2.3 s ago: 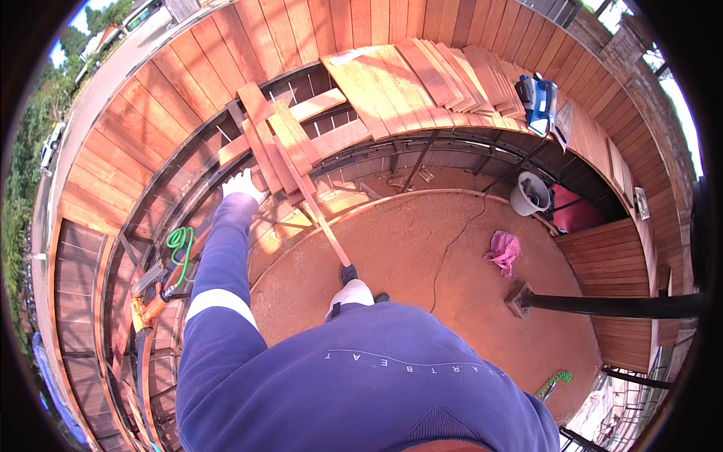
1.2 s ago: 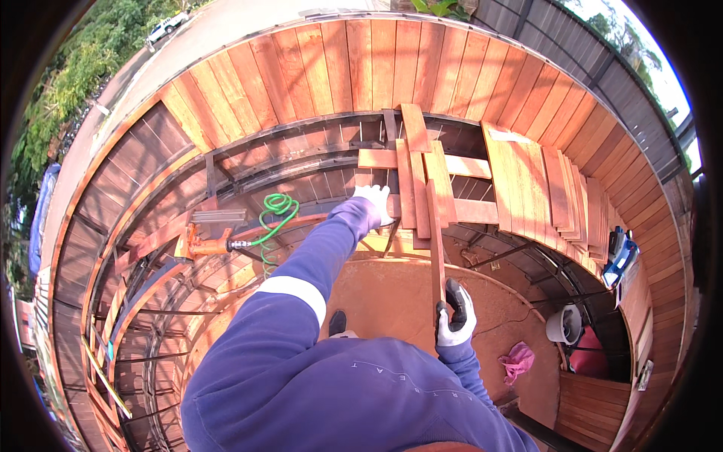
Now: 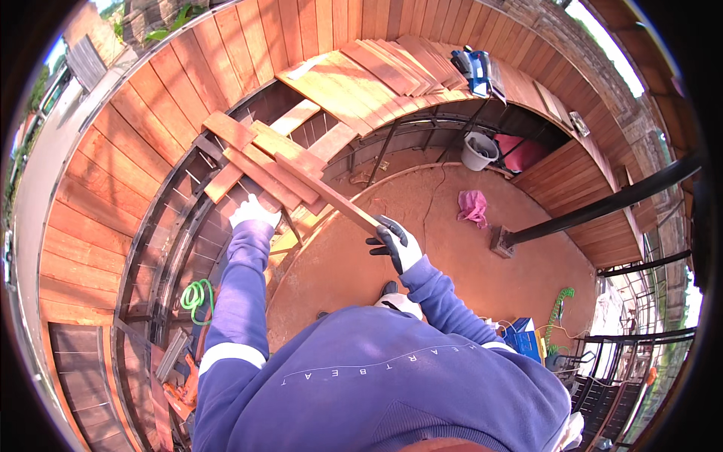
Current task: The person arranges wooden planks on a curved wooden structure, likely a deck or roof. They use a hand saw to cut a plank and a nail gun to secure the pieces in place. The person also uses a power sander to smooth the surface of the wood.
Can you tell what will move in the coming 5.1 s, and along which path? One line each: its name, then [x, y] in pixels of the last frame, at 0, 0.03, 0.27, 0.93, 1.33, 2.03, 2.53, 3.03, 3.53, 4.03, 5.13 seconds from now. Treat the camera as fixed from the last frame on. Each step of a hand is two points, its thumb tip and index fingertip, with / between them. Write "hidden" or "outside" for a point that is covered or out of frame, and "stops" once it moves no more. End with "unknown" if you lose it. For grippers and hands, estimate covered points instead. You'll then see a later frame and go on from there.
blue electric hand planer: [476, 71] [476, 71] [476, 71] [476, 71] [473, 75] [501, 118] [443, 253] [414, 311] [335, 290] [272, 261] [369, 312]
left hand: [281, 211]/[253, 197] [280, 212]/[251, 196] [278, 214]/[248, 195] [267, 226]/[238, 213] [264, 234]/[236, 220] [266, 224]/[240, 211] [272, 209]/[254, 198] [271, 206]/[255, 194] [275, 208]/[261, 196] [277, 207]/[265, 201] [274, 206]/[260, 196]
right hand: [381, 229]/[377, 218] [380, 229]/[375, 218] [387, 241]/[372, 226] [492, 79]/[502, 75] [479, 66]/[478, 68] [513, 117]/[511, 103] [497, 203]/[492, 174] [490, 277]/[489, 241] [444, 240]/[441, 206] [385, 196]/[382, 168] [471, 263]/[470, 228]

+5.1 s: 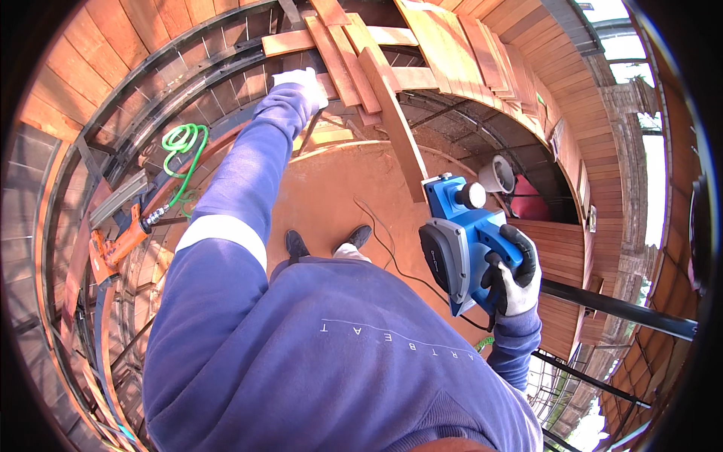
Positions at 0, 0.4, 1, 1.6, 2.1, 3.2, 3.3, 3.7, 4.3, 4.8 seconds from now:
blue electric hand planer: [463, 245] [439, 201] [445, 188] [458, 245] [429, 174] [522, 139] [527, 151] [522, 99] [478, 64] [475, 63]
left hand: [317, 96]/[308, 79] [320, 99]/[309, 79] [321, 97]/[309, 77] [316, 94]/[307, 77] [320, 98]/[310, 82] [316, 100]/[302, 80] [313, 99]/[301, 79] [299, 105]/[281, 72] [298, 124]/[279, 87] [297, 119]/[280, 85]
right hand: [496, 257]/[508, 227] [469, 204]/[478, 175] [478, 171]/[485, 144] [483, 260]/[492, 232] [463, 166]/[470, 138] [526, 120]/[528, 111] [523, 128]/[528, 119] [488, 70]/[491, 61] [457, 34]/[460, 26] [455, 36]/[460, 27]

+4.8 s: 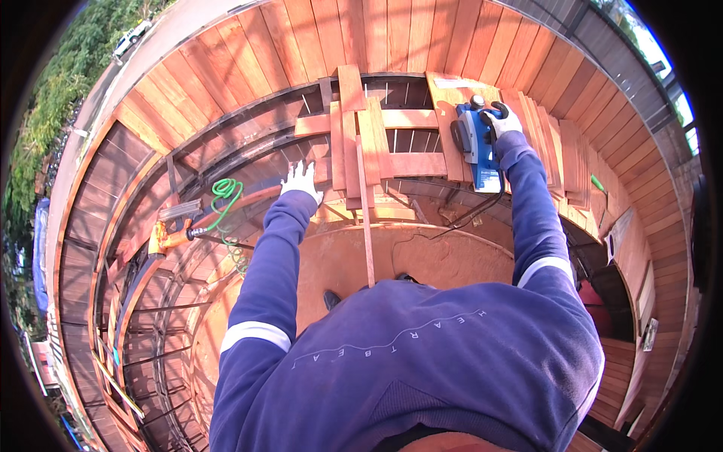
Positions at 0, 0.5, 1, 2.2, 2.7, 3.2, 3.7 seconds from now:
long reddish wooden plank: [365, 210] [365, 210] [365, 210] [369, 143] [387, 82] [357, 66] [180, 149]
blue electric hand planer: [478, 144] [479, 145] [482, 146] [238, 130] stops
left hand: [320, 192]/[311, 161] [321, 191]/[312, 161] [321, 189]/[312, 160] [343, 172]/[341, 153] [348, 176]/[343, 154] [347, 183]/[339, 151] [170, 155]/[167, 148]
right hand: [482, 113]/[492, 103] [482, 114]/[491, 103] [488, 113]/[503, 102] [417, 123]/[386, 133] [376, 38]/[396, 44] [403, 25]/[402, 22] [278, 164]/[276, 155]

